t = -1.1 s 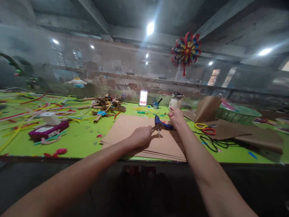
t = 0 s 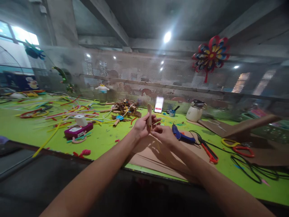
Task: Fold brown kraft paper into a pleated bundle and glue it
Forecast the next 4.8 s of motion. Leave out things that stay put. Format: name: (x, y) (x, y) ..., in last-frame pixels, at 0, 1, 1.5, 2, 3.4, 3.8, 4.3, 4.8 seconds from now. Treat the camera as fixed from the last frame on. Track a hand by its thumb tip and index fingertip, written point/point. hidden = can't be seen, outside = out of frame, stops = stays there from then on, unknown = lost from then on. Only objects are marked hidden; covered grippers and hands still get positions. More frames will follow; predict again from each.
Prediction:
pleated brown kraft paper bundle: (149, 118) (147, 120) (144, 120) (141, 122) (155, 132) (154, 131) (153, 132) (155, 134)
thin yellow string: (153, 127) (149, 131) hidden hidden (143, 152) (142, 154) (143, 152) (145, 154)
left hand: (149, 114)/(154, 116) (148, 116)/(150, 116) (148, 118)/(147, 122) (143, 119)/(138, 120) (162, 131)/(162, 135) (161, 131)/(159, 135) (160, 130)/(159, 133) (163, 131)/(163, 135)
right hand: (151, 132)/(153, 135) (158, 127)/(155, 130) (151, 132)/(148, 138) (146, 143)/(144, 150) (173, 123)/(172, 127) (167, 127)/(165, 128) (171, 130)/(171, 131) (173, 129)/(172, 132)

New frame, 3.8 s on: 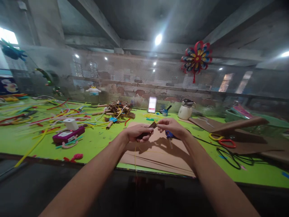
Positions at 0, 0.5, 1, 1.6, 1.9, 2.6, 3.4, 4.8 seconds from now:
pleated brown kraft paper bundle: (147, 131) (146, 132) (148, 133) (139, 123) (138, 125) (143, 124) (145, 129) (137, 124)
thin yellow string: (135, 154) (137, 152) (140, 154) (141, 141) (139, 145) (158, 177) (156, 159) (151, 163)
left hand: (153, 130)/(152, 134) (152, 129)/(151, 132) (155, 130)/(155, 134) (141, 117)/(146, 118) (139, 119)/(143, 118) (147, 121)/(149, 125) (152, 127)/(151, 131) (138, 117)/(143, 122)
right hand: (159, 126)/(158, 127) (163, 128)/(163, 130) (165, 128)/(165, 130) (176, 120)/(174, 115) (146, 136)/(139, 131) (159, 120)/(156, 119) (165, 120)/(165, 121) (138, 142)/(136, 137)

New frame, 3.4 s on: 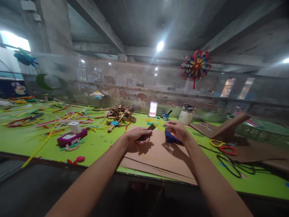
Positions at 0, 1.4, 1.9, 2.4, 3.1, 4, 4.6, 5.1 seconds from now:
pleated brown kraft paper bundle: (146, 134) (138, 129) (142, 128) (143, 127) (145, 126) (154, 135) (151, 129) (152, 131)
thin yellow string: (156, 164) (151, 168) (152, 170) (153, 163) (157, 155) (166, 153) (185, 152) (196, 170)
left hand: (152, 132)/(152, 136) (139, 122)/(144, 127) (144, 124)/(146, 127) (148, 126)/(147, 126) (148, 127)/(148, 127) (156, 145)/(158, 140) (154, 135)/(153, 133) (155, 135)/(154, 134)
right hand: (165, 125)/(166, 127) (139, 146)/(137, 141) (143, 141)/(140, 137) (146, 133)/(143, 134) (148, 132)/(151, 137) (153, 134)/(155, 137) (170, 126)/(170, 129) (180, 124)/(177, 127)

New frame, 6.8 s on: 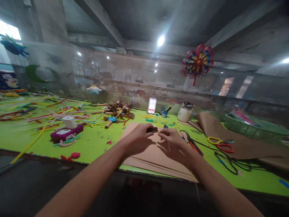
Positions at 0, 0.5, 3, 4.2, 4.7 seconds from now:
pleated brown kraft paper bundle: (152, 130) hidden hidden (156, 134) (156, 135)
thin yellow string: (194, 178) (193, 178) (194, 179) (190, 170) (193, 170)
right hand: (160, 134)/(160, 139) (163, 128)/(162, 130) (160, 134)/(158, 133) (161, 135)/(159, 134) (176, 126)/(173, 126)

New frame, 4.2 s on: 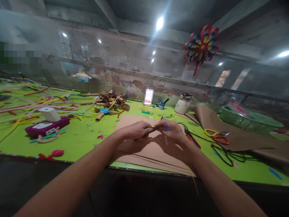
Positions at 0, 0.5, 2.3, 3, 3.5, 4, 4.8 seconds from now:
pleated brown kraft paper bundle: (152, 128) (152, 129) hidden (144, 126) stops
thin yellow string: (188, 166) (190, 165) hidden (164, 161) (166, 163) stops
right hand: (158, 129)/(155, 128) (174, 119)/(170, 119) (164, 126)/(163, 131) (164, 127)/(165, 133) stops

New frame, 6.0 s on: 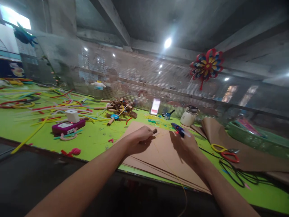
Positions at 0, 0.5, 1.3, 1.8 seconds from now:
pleated brown kraft paper bundle: (152, 132) (155, 132) (158, 138) (160, 141)
blue hot glue gun: (179, 130) (175, 133) (176, 135) (176, 135)
left hand: (155, 137)/(151, 138) (154, 139)/(152, 140) (160, 146)/(162, 146) (162, 146)/(162, 149)
right hand: (176, 135)/(175, 134) (174, 135)/(168, 125) (164, 141)/(165, 141) (165, 142)/(167, 143)

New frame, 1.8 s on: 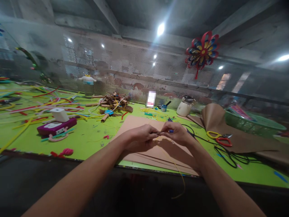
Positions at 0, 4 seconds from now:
left hand: (159, 138)/(158, 141) (160, 135)/(162, 136)

